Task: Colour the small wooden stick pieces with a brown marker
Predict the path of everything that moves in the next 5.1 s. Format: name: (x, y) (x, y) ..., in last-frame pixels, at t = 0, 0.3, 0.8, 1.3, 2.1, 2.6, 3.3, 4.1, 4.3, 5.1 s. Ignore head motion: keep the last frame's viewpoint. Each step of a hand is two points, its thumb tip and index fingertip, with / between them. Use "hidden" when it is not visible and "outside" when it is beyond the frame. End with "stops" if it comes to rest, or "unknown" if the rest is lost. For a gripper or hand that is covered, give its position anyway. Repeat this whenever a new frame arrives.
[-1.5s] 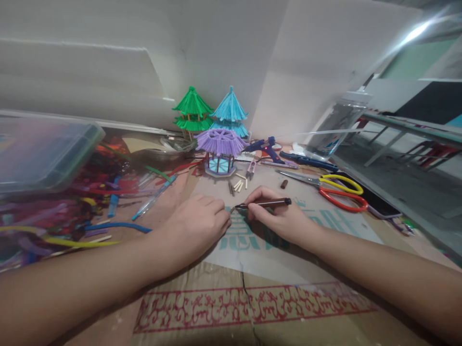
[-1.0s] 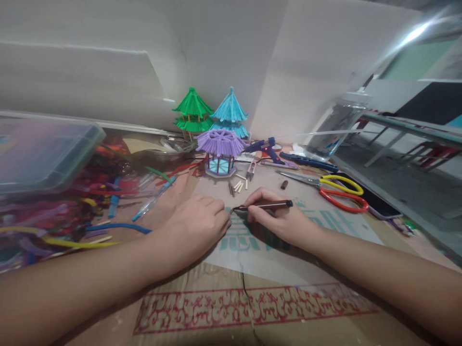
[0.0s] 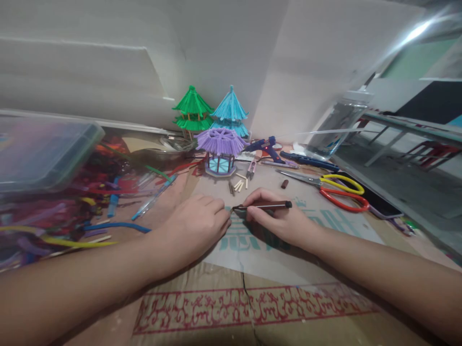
brown marker: (263, 206) (265, 200) (271, 194) (272, 283) (267, 262) (273, 257) (269, 195) (268, 198) stops
small brown-coloured wooden stick: (232, 211) (233, 210) (232, 202) hidden hidden hidden hidden hidden hidden hidden
small pale wooden stick: hidden hidden hidden hidden (246, 183) (248, 185) (233, 217) (235, 218) (233, 216) (239, 217)
left hand: (228, 220)/(218, 226) (227, 219)/(219, 223) (226, 210)/(227, 208) (225, 202)/(227, 196) (246, 187)/(246, 179) (247, 192)/(248, 183) (224, 227)/(228, 223) (229, 230)/(236, 225) (228, 229)/(224, 228) (232, 236)/(232, 228)
right hand: (248, 208)/(246, 208) (250, 202)/(249, 202) (256, 193)/(254, 194) (258, 292)/(246, 283) (260, 277)/(246, 264) (262, 272)/(250, 260) (254, 195)/(252, 196) (252, 199)/(251, 200) (251, 200)/(250, 200) (251, 201)/(244, 201)

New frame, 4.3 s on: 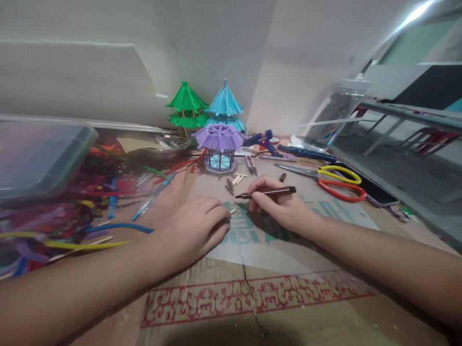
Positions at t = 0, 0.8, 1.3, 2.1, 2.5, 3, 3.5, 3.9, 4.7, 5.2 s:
left hand: (228, 224)/(224, 224) (232, 231)/(232, 223) (234, 237)/(243, 224) (232, 233)/(236, 223) (232, 233)/(240, 222) (233, 234)/(240, 222) (233, 234)/(239, 222) (233, 233)/(239, 222) (233, 237)/(244, 229) (233, 238)/(245, 229)
right hand: (250, 194)/(249, 195) (249, 196)/(242, 196) (248, 201)/(240, 199) (248, 200)/(240, 198) (249, 199)/(242, 197) (245, 198)/(250, 201) stops

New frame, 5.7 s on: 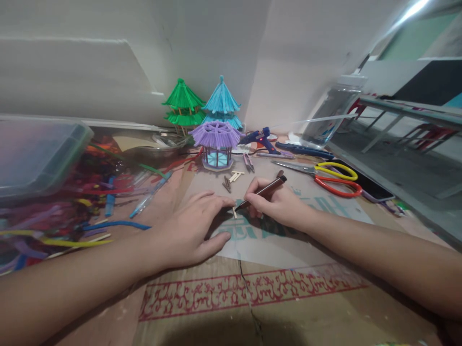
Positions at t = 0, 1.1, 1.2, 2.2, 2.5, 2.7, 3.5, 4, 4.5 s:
left hand: (227, 234)/(234, 207) (229, 235)/(237, 210) (229, 235)/(238, 211) (229, 235)/(238, 210) (229, 236)/(240, 213) (229, 235)/(239, 211) (228, 234)/(238, 210) (229, 234)/(237, 210) (227, 227)/(233, 218)
right hand: (241, 199)/(248, 201) (241, 203)/(249, 204) (240, 207)/(249, 207) (240, 202)/(247, 204) (241, 209)/(249, 210) (242, 206)/(249, 208) (242, 205)/(249, 206) (243, 205)/(249, 208) (243, 201)/(248, 204)

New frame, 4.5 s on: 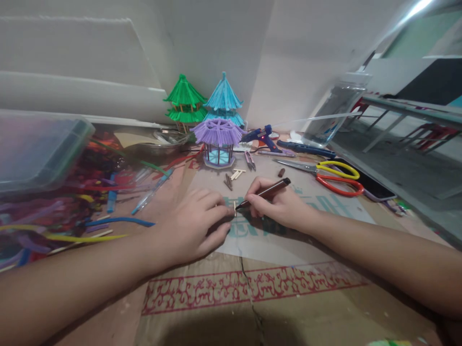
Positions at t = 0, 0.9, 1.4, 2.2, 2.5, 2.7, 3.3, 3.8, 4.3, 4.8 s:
left hand: (228, 225)/(234, 215) (230, 227)/(236, 220) (229, 226)/(235, 219) (229, 226)/(236, 218) (229, 225)/(237, 219) (229, 226)/(237, 219) (229, 227)/(237, 219) (230, 226)/(236, 219) (229, 226)/(236, 219) (228, 226)/(236, 204)

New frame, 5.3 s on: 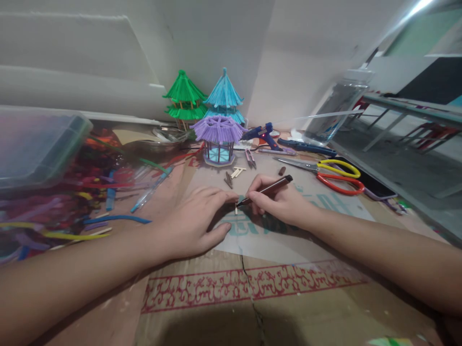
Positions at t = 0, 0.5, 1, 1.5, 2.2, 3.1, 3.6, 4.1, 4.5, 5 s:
left hand: (228, 225)/(238, 202) (228, 225)/(238, 204) (228, 224)/(238, 205) (229, 224)/(237, 205) (229, 225)/(237, 206) (229, 224)/(238, 205) (228, 225)/(237, 206) (229, 224)/(233, 219) (229, 224)/(234, 216) (231, 218)/(234, 196)
right hand: (245, 196)/(251, 199) (245, 198)/(250, 201) (245, 201)/(250, 205) (244, 206)/(251, 209) (245, 204)/(252, 207) stops

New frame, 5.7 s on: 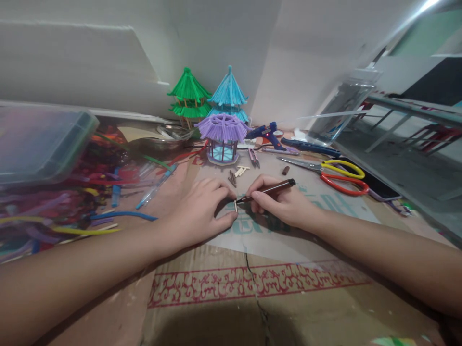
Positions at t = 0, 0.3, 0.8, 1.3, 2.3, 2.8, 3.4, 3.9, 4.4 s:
left hand: (234, 213)/(234, 203) (235, 213)/(234, 203) (233, 210)/(234, 199) (228, 202)/(237, 193) (231, 209)/(238, 193) (231, 213)/(232, 213) (232, 220)/(234, 217) stops

